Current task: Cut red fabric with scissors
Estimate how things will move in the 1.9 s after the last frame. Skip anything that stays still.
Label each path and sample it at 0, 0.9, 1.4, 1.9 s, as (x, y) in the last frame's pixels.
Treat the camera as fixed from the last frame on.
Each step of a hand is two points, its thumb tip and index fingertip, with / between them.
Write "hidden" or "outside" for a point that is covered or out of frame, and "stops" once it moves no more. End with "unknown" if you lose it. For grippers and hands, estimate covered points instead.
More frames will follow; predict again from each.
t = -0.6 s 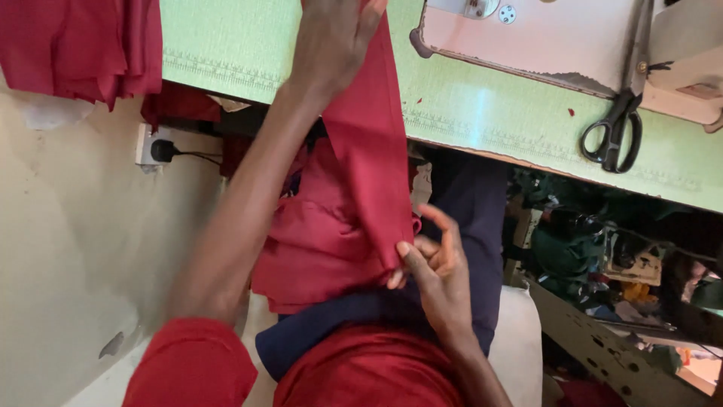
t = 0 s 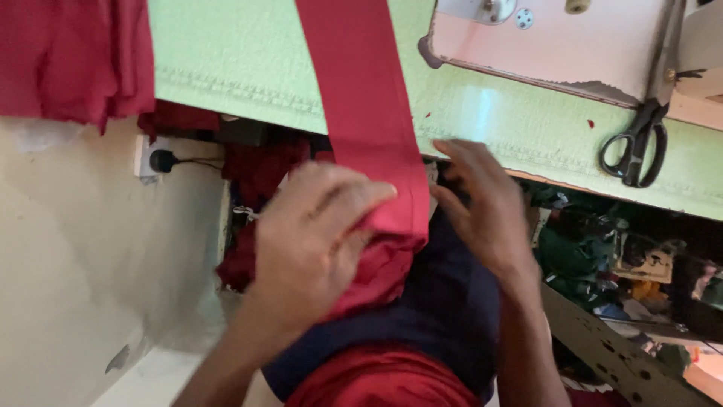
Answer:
red fabric strip: (361, 96) (361, 52) (346, 60) (346, 60)
left hand: (376, 198)/(387, 190) outside (375, 28)/outside (396, 32)/outside
right hand: (431, 188)/(430, 146) (398, 146)/(407, 147) (389, 166)/(406, 140) (369, 173)/(379, 124)

